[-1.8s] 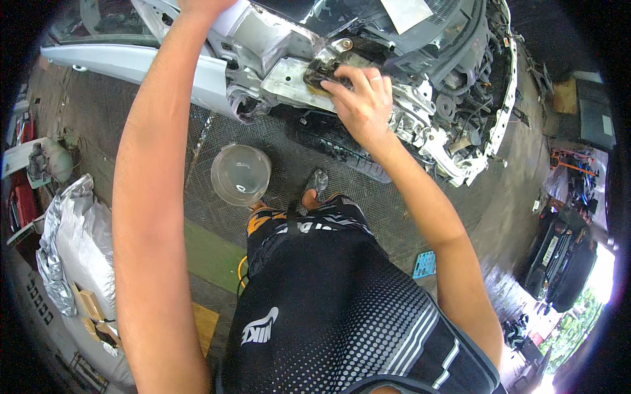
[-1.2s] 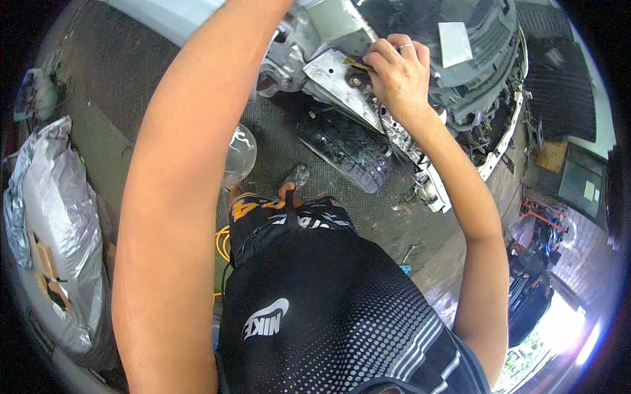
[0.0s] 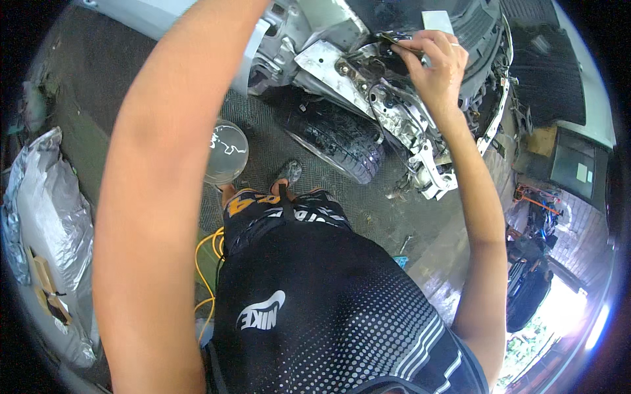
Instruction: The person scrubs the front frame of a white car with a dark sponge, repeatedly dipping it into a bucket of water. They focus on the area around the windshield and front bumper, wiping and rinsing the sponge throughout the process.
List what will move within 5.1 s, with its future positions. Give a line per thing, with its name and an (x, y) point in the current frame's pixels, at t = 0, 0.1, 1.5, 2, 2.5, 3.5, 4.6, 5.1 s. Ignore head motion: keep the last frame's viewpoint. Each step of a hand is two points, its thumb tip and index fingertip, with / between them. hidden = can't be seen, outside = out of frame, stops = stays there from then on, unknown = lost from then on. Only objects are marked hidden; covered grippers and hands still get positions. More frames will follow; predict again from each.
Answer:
black and yellow folded sanding sheet: (396, 42) (385, 49) hidden (397, 91) (388, 77) (369, 40) hidden (378, 95)
dark navy cloth: hidden hidden hidden hidden hidden hidden (426, 63) outside
right hand: (399, 48)/(405, 44) (388, 53)/(397, 49) (348, 64)/(351, 59) (395, 99)/(403, 93) (379, 74)/(394, 78) (380, 50)/(382, 40) (341, 103)/(347, 95) (374, 95)/(381, 98)

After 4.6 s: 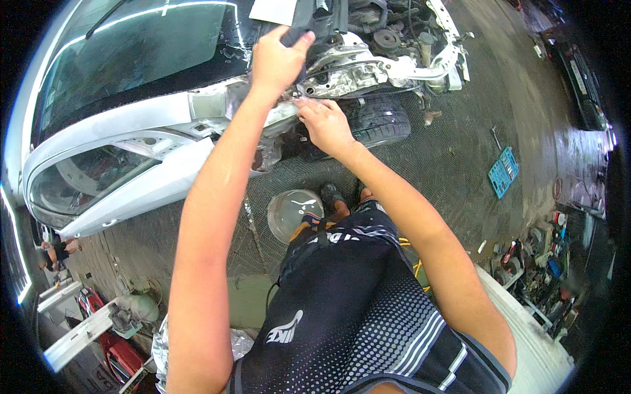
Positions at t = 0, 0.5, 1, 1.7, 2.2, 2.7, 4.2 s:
black and yellow folded sanding sheet: hidden (321, 84) (325, 86) (348, 81) (365, 47) (338, 53) (341, 55)
dark navy cloth: (295, 37) (145, 65) (164, 64) (167, 64) (167, 67) (256, 31) (133, 68)
left hand: (308, 36)/(296, 38) (161, 55)/(147, 54) (169, 62)/(158, 54) (170, 64)/(160, 54) (169, 69)/(161, 56) (264, 29)/(258, 24) (145, 55)/(136, 58)
right hand: (307, 119)/(302, 111) (319, 87)/(326, 83) (322, 87)/(329, 84) (342, 82)/(348, 76) (354, 46)/(365, 48) (333, 53)/(340, 55) (342, 61)/(339, 57)

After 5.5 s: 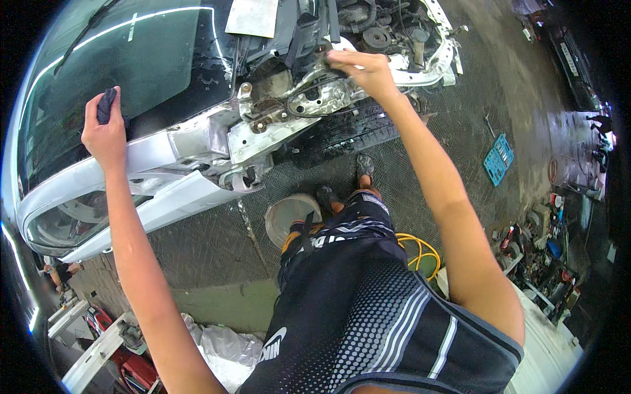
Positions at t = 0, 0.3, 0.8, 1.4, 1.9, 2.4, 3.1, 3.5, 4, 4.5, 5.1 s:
black and yellow folded sanding sheet: (333, 65) (416, 107) (444, 193) (361, 140) hidden hidden (309, 204) (298, 208) (294, 200) (292, 203) (291, 205)
dark navy cloth: (106, 105) (105, 106) (245, 245) (326, 343) (298, 339) (255, 255) (272, 211) (268, 211) (268, 210) (276, 217) (294, 222)
left hand: (115, 90)/(106, 94) (111, 92)/(102, 95) (248, 238)/(243, 241) (331, 338)/(325, 342) (301, 332)/(296, 336) (262, 258)/(247, 251) (274, 212)/(266, 207) (272, 210)/(262, 206) (273, 210)/(263, 205) (278, 215)/(275, 213) (293, 211)/(291, 210)
right hand: (341, 67)/(335, 55) (419, 103)/(419, 96) (443, 186)/(444, 185) (359, 140)/(368, 134) (418, 193)/(424, 187) (322, 214)/(322, 206) (301, 208)/(300, 202) (307, 209)/(295, 207) (298, 203)/(298, 193) (293, 197)/(295, 195) (290, 203)/(290, 193)

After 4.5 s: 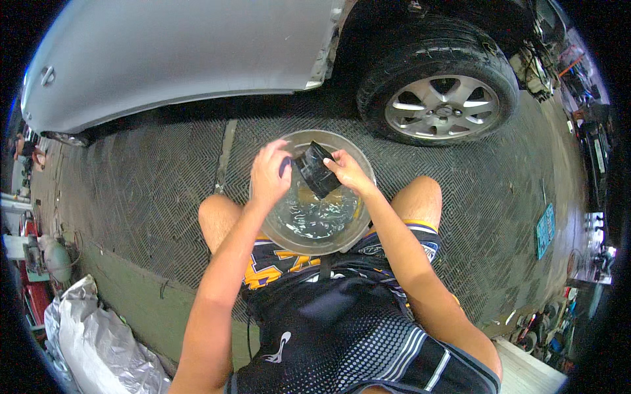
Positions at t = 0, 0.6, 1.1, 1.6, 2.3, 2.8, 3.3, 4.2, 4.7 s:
black and yellow folded sanding sheet: (317, 169) (316, 167) (321, 167) (313, 162) (307, 157) (320, 171) (320, 172) (310, 165) (311, 183)
dark navy cloth: (285, 165) (305, 201) (290, 202) (306, 207) (299, 198) (300, 196) (298, 205) (299, 201) (311, 232)
left hand: (289, 165)/(288, 154) (316, 178)/(310, 180) (300, 178)/(299, 170) (308, 183)/(308, 175) (302, 172)/(301, 166) (299, 181)/(315, 167) (309, 174)/(306, 163) (299, 168)/(303, 170) (317, 244)/(306, 236)
right hand: (325, 156)/(326, 161) (319, 158)/(323, 149) (319, 159)/(324, 145) (328, 150)/(328, 146) (325, 155)/(322, 147) (329, 149)/(322, 151) (323, 156)/(316, 151) (317, 162)/(313, 155) (316, 184)/(319, 174)

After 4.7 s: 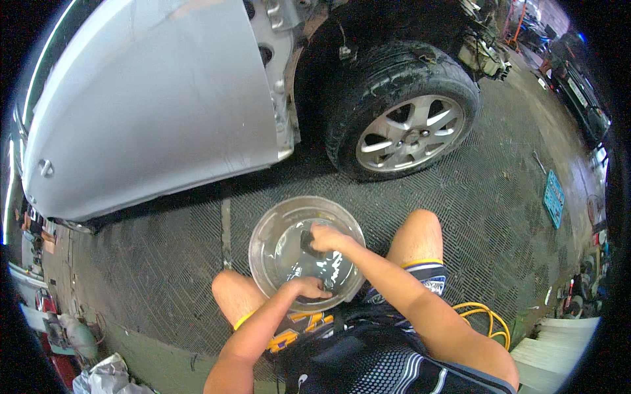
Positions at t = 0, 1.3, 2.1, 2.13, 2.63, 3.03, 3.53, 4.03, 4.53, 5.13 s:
black and yellow folded sanding sheet: (311, 243) (357, 124) outside outside outside outside outside outside outside outside
dark navy cloth: (321, 288) (198, 144) outside outside outside stops
left hand: (330, 297)/(319, 292) (213, 92)/(227, 109) outside outside unknown
right hand: (315, 243)/(316, 233) (364, 111)/(360, 108) outside outside outside outside outside outside outside outside

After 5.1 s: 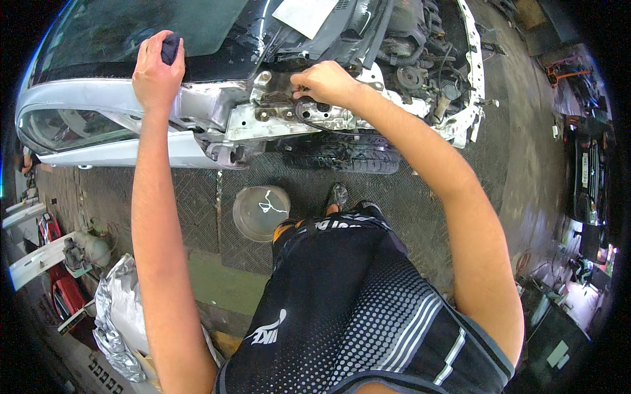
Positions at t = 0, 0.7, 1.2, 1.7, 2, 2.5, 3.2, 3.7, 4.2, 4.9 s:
black and yellow folded sanding sheet: (298, 89) (305, 91) (327, 87) (332, 85) (335, 84) (338, 83) (321, 70) (370, 115) (350, 112) (342, 108)
dark navy cloth: (170, 47) (170, 49) (172, 47) (176, 44) (171, 50) (169, 51) (170, 50) (168, 51) (167, 46) (290, 32)
left hand: (179, 40)/(168, 33) (179, 41)/(170, 33) (182, 39)/(172, 30) (183, 39)/(171, 29) (180, 42)/(168, 33) (178, 42)/(169, 33) (183, 40)/(169, 33) (186, 40)/(169, 33) (184, 41)/(172, 32) (309, 42)/(297, 23)
right hand: (297, 97)/(301, 86) (301, 101)/(308, 90) (320, 94)/(328, 86) (327, 99)/(322, 93) (348, 96)/(346, 89) (336, 95)/(336, 83) (320, 102)/(322, 94) (369, 112)/(373, 104) (355, 120)/(359, 108) (326, 118)/(338, 100)

